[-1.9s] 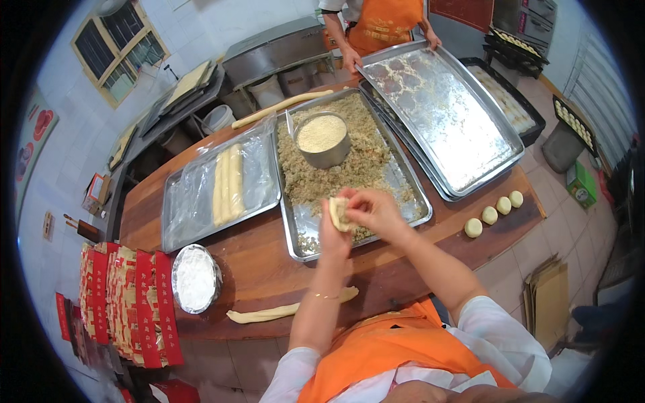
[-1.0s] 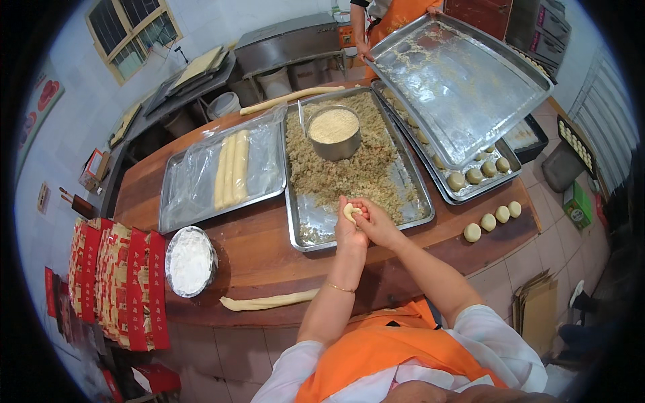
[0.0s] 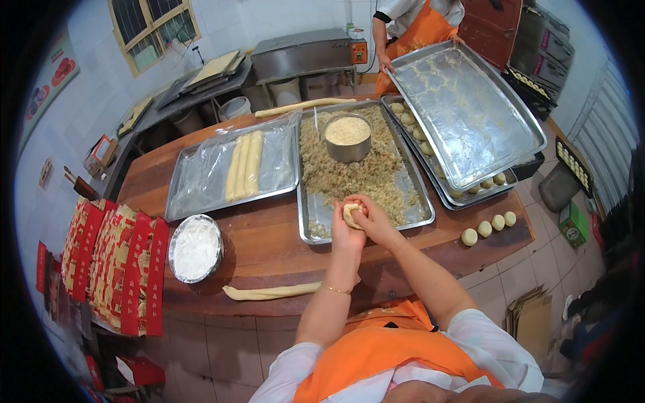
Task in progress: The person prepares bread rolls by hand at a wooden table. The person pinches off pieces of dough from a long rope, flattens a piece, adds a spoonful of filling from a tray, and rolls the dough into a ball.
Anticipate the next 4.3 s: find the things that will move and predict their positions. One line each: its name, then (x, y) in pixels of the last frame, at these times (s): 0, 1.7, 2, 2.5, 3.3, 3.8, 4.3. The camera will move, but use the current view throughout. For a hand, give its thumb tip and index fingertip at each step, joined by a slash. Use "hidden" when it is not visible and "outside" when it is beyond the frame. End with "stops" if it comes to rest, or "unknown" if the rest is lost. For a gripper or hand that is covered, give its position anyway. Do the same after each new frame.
filled dough ball: (353, 215) (342, 210) (353, 217) (354, 227) (374, 225) (399, 186) (369, 186)
left hand: (333, 199)/(351, 196) (329, 193)/(337, 197) (341, 199)/(350, 203) (339, 212)/(353, 213) (353, 217)/(376, 217) (338, 193)/(348, 185) (351, 190)/(357, 183)
right hand: (352, 215)/(348, 198) (360, 200)/(358, 180) (352, 224)/(346, 203) (355, 234)/(338, 206) (359, 225)/(349, 209) (396, 174)/(380, 181) (362, 173)/(358, 176)

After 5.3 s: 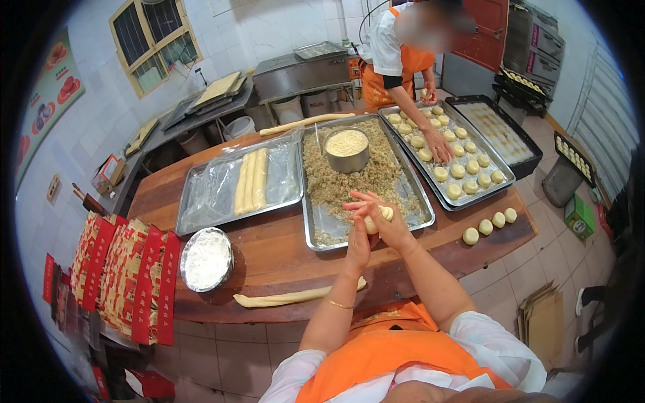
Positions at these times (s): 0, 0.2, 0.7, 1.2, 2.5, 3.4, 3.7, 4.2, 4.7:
filled dough ball: (375, 221) (373, 221) (374, 226) (377, 229) (384, 230) (363, 231) (365, 234) (372, 245) (397, 258)
small dough scrap: hidden hidden hidden hidden hidden (386, 221) (386, 225) (404, 222) (421, 219)
left hand: (354, 213)/(373, 208) (354, 218)/(373, 213) (355, 224)/(377, 220) (367, 228)/(380, 219) (361, 229)/(380, 218) (346, 227)/(367, 221) (349, 223)/(371, 221) (357, 225)/(376, 230) (395, 267)/(397, 247)
right hand: (367, 208)/(349, 213) (372, 203)/(351, 205) (378, 207)/(354, 212) (380, 209)/(351, 217) (381, 212)/(358, 218) (381, 226)/(381, 220) (381, 231)/(381, 225) (383, 243)/(384, 238) (411, 235)/(411, 225)

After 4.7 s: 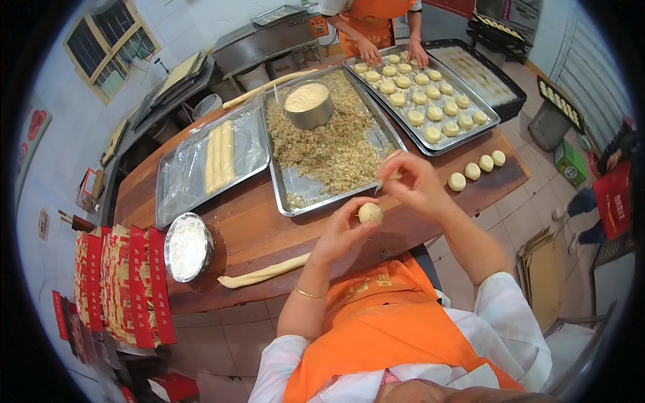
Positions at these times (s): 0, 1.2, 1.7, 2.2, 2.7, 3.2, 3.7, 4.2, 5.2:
filled dough ball: (370, 214) hidden hidden (380, 221) (431, 205) (494, 183) stops
small dough scrap: (393, 166) (408, 211) (408, 211) (408, 211) (408, 211) (408, 211) (408, 211) (408, 211) (402, 217)
left hand: (374, 224)/(374, 201) (404, 215)/(411, 187) (402, 210)/(404, 184) (388, 221)/(376, 209) (385, 204)/(400, 205) (341, 226)/(345, 219) (324, 265)/(317, 249) (318, 260)/(318, 253) (369, 221)/(367, 203)
right hand: (384, 186)/(382, 175) (433, 209)/(435, 193) (433, 205)/(434, 188) (418, 223)/(415, 210) (428, 216)/(436, 193) (490, 189)/(500, 175) (351, 249)/(348, 236) (326, 259)/(326, 254) (389, 225)/(390, 215)

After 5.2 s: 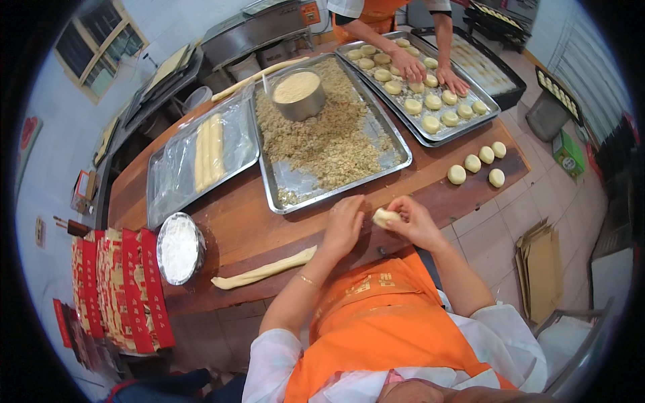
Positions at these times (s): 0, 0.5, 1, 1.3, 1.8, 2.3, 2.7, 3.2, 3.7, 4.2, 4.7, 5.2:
dough piece wrapper: (386, 218) (370, 237) (371, 243) (366, 253) (368, 248) (370, 244) (372, 240) (373, 235) (342, 223) (337, 224) (335, 222) (331, 217)
handful of crumbly filling: hidden hidden hidden hidden hidden hidden hidden hidden hidden (354, 138) (349, 135) (341, 146)
left hand: (366, 216)/(363, 197) (364, 232)/(364, 227) (384, 209)/(383, 188) (401, 229)/(406, 196) (396, 226)/(397, 198) (386, 212)/(385, 194) (389, 203)/(389, 187) (367, 235)/(365, 229) (332, 219)/(342, 203) (328, 219)/(338, 207) (327, 217)/(337, 205) (321, 211)/(331, 199)
right hand: (387, 221)/(387, 209) (403, 219)/(397, 210) (398, 206)/(394, 189) (419, 202)/(418, 185) (442, 216)/(442, 210) (419, 258)/(424, 255) (454, 235)/(457, 234) (336, 168)/(336, 145) (332, 170)/(337, 163) (350, 119)/(345, 135) (347, 116)/(341, 132) (351, 110)/(348, 131)

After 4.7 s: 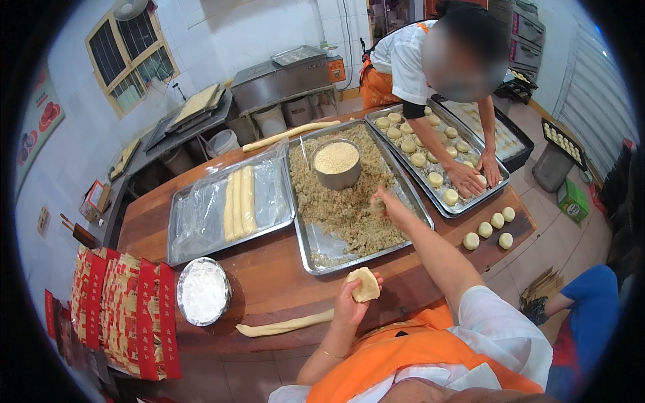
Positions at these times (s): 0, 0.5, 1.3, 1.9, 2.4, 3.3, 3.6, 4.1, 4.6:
dough piece wrapper: (363, 284) (359, 280) (358, 237) (354, 220) (359, 235) (352, 236) (350, 241) (354, 220) (355, 232)
handful of crumbly filling: (377, 205) (370, 216) (358, 235) (358, 220) (361, 235) (353, 236) (353, 229) (354, 219) hidden
left hand: (357, 280)/(365, 269) (351, 275)/(360, 264) (344, 227)/(353, 221) (331, 215)/(354, 206) (340, 218)/(353, 220) (338, 224)/(347, 221) (333, 227)/(344, 231) (332, 217)/(347, 209) (341, 218)/(349, 217)
right hand: (377, 187)/(370, 201) (381, 183)/(377, 202) (363, 230)/(357, 219) (363, 222)/(363, 215) (359, 235)/(351, 208) (356, 231)/(353, 206) (354, 242)/(346, 224) (369, 209)/(366, 193) (351, 235)/(345, 218)

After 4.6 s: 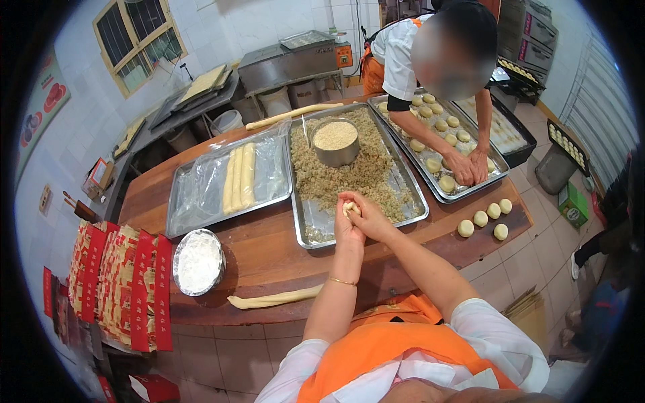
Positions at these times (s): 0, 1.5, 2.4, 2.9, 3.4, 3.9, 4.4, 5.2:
dough piece wrapper: (351, 210) (350, 217) (369, 216) (373, 220) (373, 225) (373, 229) (375, 233) (371, 237)
left hand: (338, 195)/(346, 194) (331, 203)/(347, 198) (349, 207)/(370, 201) (344, 216)/(374, 205) (348, 222)/(379, 215) (349, 233)/(372, 211) (352, 231)/(375, 226) (350, 236)/(372, 223)
right hand: (346, 211)/(342, 195) (352, 232)/(340, 202) (357, 211)/(346, 207) (364, 211)/(347, 211) (368, 216)/(349, 216) (371, 216)/(348, 219) (371, 221)/(344, 225) (372, 223)/(341, 227)

